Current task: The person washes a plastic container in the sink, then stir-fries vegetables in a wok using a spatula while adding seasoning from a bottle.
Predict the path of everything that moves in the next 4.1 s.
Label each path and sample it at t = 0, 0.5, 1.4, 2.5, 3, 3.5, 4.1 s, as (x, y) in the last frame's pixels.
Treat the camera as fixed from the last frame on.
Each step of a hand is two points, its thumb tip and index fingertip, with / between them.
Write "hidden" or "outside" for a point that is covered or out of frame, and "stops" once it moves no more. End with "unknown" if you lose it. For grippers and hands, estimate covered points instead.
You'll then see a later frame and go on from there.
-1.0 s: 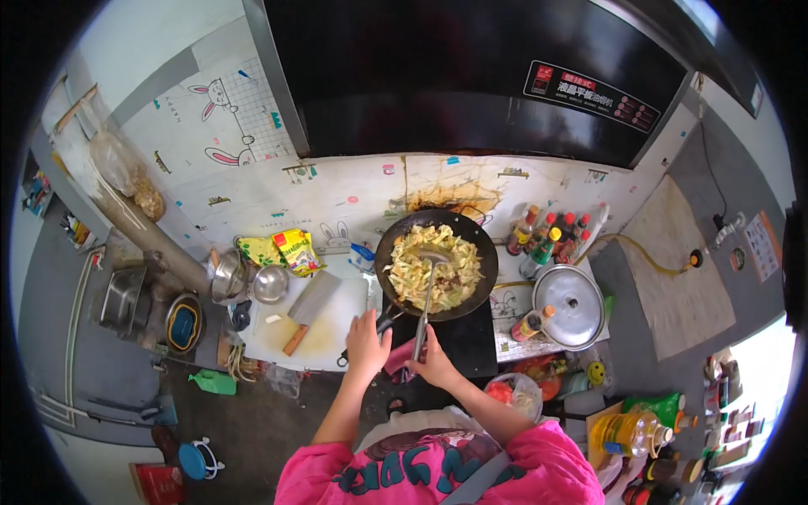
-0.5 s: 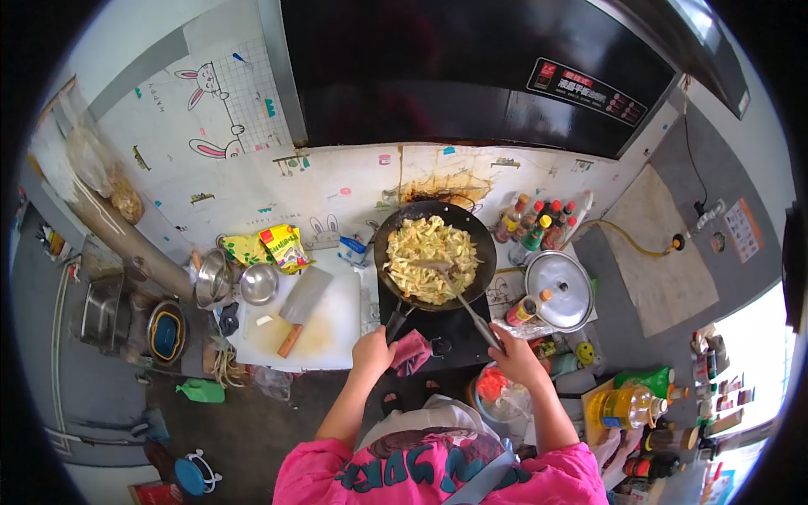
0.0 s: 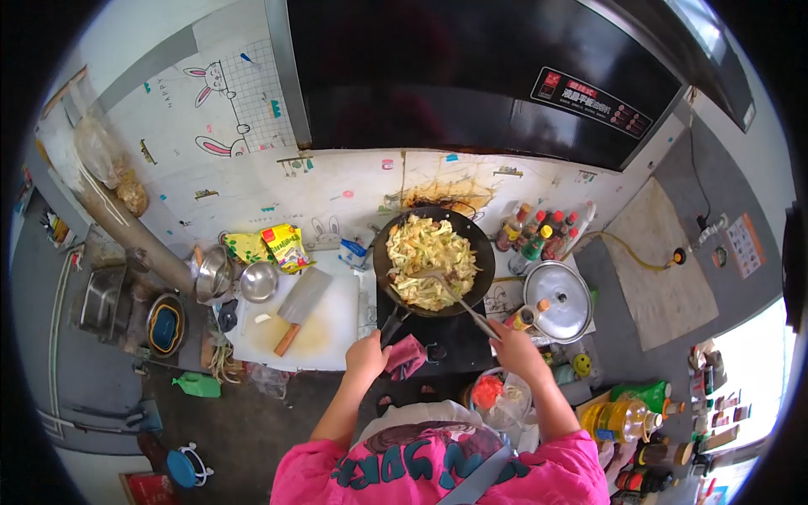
metal spatula: (463, 304) (466, 305) (485, 277) (480, 278) (490, 231) (450, 231) (475, 288)
right hand: (493, 342)/(491, 320) (496, 342)/(495, 321) (524, 310)/(526, 299) (514, 310)/(519, 297) (526, 248)/(533, 243) (486, 231)/(495, 220) (520, 320)/(522, 303)

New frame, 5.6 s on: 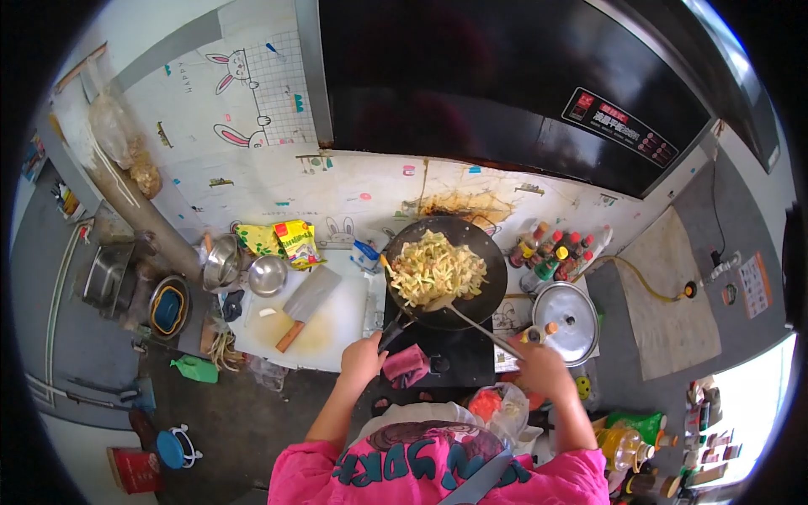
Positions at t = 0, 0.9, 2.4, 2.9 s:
metal spatula: (477, 327) (460, 284) (500, 291) (506, 338)
right hand: (521, 362)/(512, 341) (505, 307)/(492, 290) (534, 323)/(529, 305) (549, 385)/(547, 360)

